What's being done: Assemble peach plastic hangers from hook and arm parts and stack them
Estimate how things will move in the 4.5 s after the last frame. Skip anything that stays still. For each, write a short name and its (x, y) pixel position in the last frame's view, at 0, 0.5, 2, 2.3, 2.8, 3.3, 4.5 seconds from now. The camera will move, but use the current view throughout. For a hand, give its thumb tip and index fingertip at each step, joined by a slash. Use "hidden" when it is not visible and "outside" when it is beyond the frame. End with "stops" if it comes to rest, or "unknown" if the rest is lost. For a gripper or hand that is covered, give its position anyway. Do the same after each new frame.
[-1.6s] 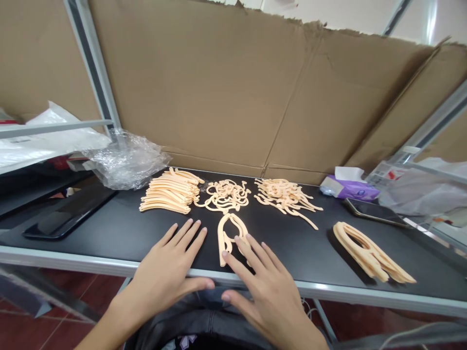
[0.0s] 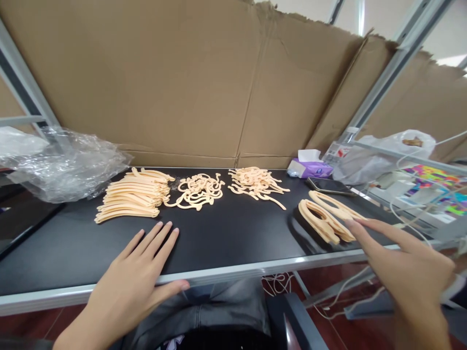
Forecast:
folded peach hanger: (336, 207) (326, 214) (323, 214) (317, 209) (319, 209) (318, 206) (316, 202)
stack of folded peach hangers: (325, 224) (325, 224) (322, 221) (314, 215) (316, 215) (315, 215) (312, 210)
right hand: (356, 218)/(358, 221) (331, 230)/(344, 221) (321, 228)/(330, 216) (313, 222)/(323, 211) (318, 220)/(328, 210) (316, 216)/(324, 197) (307, 211)/(322, 187)

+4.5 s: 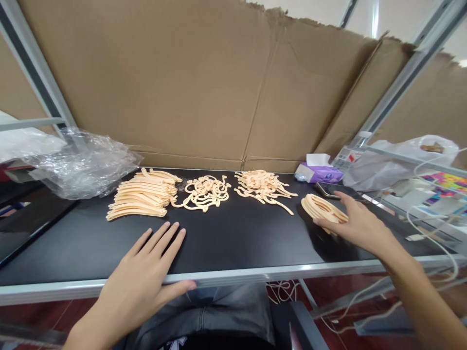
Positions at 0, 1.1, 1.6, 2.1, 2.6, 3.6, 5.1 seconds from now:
peach hanger arm: hidden hidden hidden (211, 233) (201, 232) (181, 230) (190, 226)
peach hanger hook: hidden hidden hidden hidden hidden (186, 180) (189, 191)
left hand: (190, 282)/(185, 232) (161, 214)/(168, 211) (172, 211)/(185, 206) (207, 234)/(211, 233) (200, 231)/(204, 226) (198, 195)/(204, 195) (195, 203)/(199, 206)
right hand: (316, 216)/(332, 192) (220, 204)/(218, 208) (220, 203)/(218, 209) (238, 187)/(233, 191) (222, 210)/(221, 207) (201, 193)/(200, 206) (195, 225)/(197, 228)

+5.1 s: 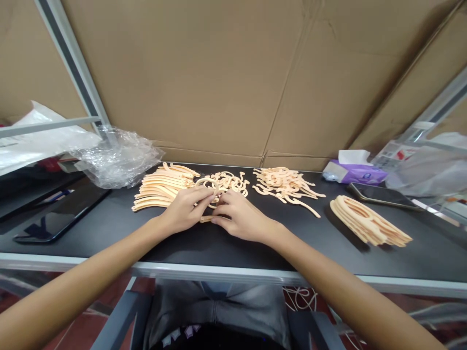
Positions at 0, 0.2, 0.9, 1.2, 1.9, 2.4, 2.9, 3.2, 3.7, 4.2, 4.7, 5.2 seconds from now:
peach hanger arm: (207, 220) (222, 206) (250, 218) (248, 221) (237, 220) (236, 220) (234, 219) (234, 218) (235, 220) stops
peach hanger hook: (207, 185) (206, 181) (215, 195) (216, 203) (215, 213) (214, 214) (212, 215) (214, 216) (214, 215) (214, 215) (216, 218) (216, 219)
left hand: (212, 197)/(216, 201) (210, 193)/(214, 195) (220, 202)/(221, 205) (222, 213)/(222, 214) (222, 216)/(225, 221) (221, 218)/(228, 217) (217, 215)/(226, 211) (216, 215)/(222, 218) (219, 219)/(223, 221) (219, 220)/(222, 224) (219, 222)/(223, 227) (218, 224)/(223, 228)
right hand: (211, 219)/(213, 222) (226, 207)/(227, 215) (230, 208)/(238, 220) (230, 215)/(240, 225) (235, 219)/(241, 230) (238, 219)/(246, 226) (235, 219)/(243, 225) (238, 218)/(243, 225) (239, 220)/(244, 226) (242, 221)/(242, 226) (241, 222)/(241, 227) (245, 224)/(242, 229)

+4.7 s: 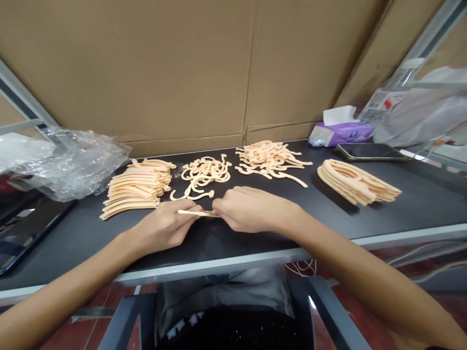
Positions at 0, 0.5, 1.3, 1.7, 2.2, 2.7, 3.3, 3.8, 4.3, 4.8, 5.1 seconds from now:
peach hanger arm: (214, 214) (213, 215) (211, 211) (211, 213) (212, 210) (214, 208) (204, 193) (193, 191) (140, 148) (165, 176) hidden
peach hanger hook: (193, 212) (194, 213) (190, 209) (194, 204) (195, 203) (196, 202) (183, 168) (165, 153) (166, 104) (188, 146) (188, 146)
peach hanger arm: hidden hidden hidden hidden hidden hidden hidden hidden (132, 208) (148, 214) (157, 213)
left hand: (196, 216)/(203, 220) (197, 218)/(203, 222) (198, 215)/(205, 217) (194, 213)/(208, 212) (197, 214)/(207, 214) (201, 212)/(209, 210) (188, 187)/(192, 193) (170, 181)/(184, 180) (175, 144)/(174, 140) (188, 172)/(185, 173) (187, 171)/(182, 176)
right hand: (221, 211)/(224, 216) (225, 212)/(225, 218) (227, 207)/(224, 215) (224, 208)/(221, 215) (221, 208)/(223, 215) (216, 207)/(221, 217) (207, 197)/(212, 199) (198, 199)/(193, 193) (169, 211)/(168, 208) (167, 216)/(174, 213) (163, 221)/(167, 215)

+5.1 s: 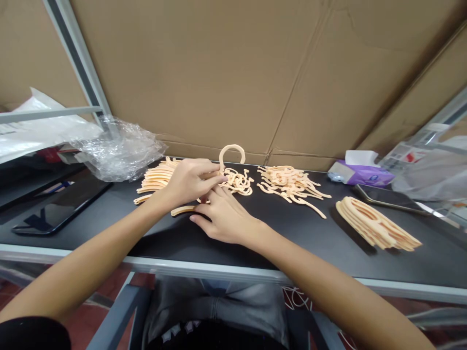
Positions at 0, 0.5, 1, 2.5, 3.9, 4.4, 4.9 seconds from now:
peach hanger hook: (231, 156) (231, 161) (234, 157) (246, 214) (246, 224) (243, 218) (243, 221)
peach hanger arm: (190, 208) (202, 214) (248, 195) (251, 219) (252, 222) (251, 223) (250, 226)
left hand: (226, 177)/(217, 180) (228, 182)/(217, 189) (233, 183)/(227, 189) (238, 220)/(239, 222) (244, 223)/(243, 225) (243, 223)/(238, 226) (243, 229)/(233, 231)
right hand: (192, 217)/(194, 212) (203, 213)/(206, 216) (248, 196)/(238, 197) (252, 217)/(251, 226) (253, 220)/(248, 228) (253, 221)/(251, 229) (253, 223)/(255, 234)

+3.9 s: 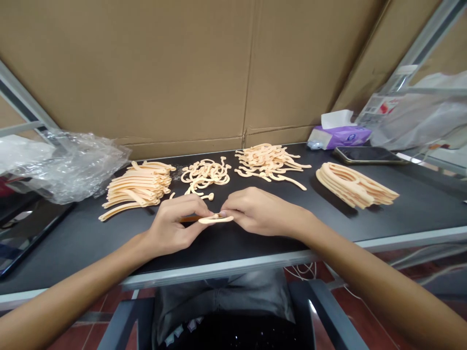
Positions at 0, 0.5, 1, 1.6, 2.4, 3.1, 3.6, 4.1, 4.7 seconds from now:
peach hanger arm: (190, 220) (188, 220) (189, 221) hidden hidden (191, 205) (190, 202) (173, 274) (199, 204)
peach hanger hook: (216, 220) (214, 213) (214, 216) (215, 215) (215, 211) (203, 169) (207, 170) (201, 220) (202, 181)
peach hanger arm: (224, 216) (223, 216) (223, 220) (223, 220) (225, 216) (229, 200) (224, 200) (226, 229) (219, 202)
left hand: (214, 219)/(213, 222) (213, 220)/(209, 224) (214, 225)/(206, 229) (214, 226)/(206, 229) (217, 221)/(209, 224) (200, 191)/(202, 191) (199, 203)/(203, 201) (206, 247)/(205, 243) (198, 211)/(201, 214)
right hand: (226, 213)/(224, 221) (227, 213)/(228, 221) (227, 216)/(233, 225) (227, 215)/(232, 225) (228, 213)/(232, 222) (220, 204)/(222, 206) (221, 205)/(225, 210) (229, 235)/(231, 240) (220, 205)/(227, 212)

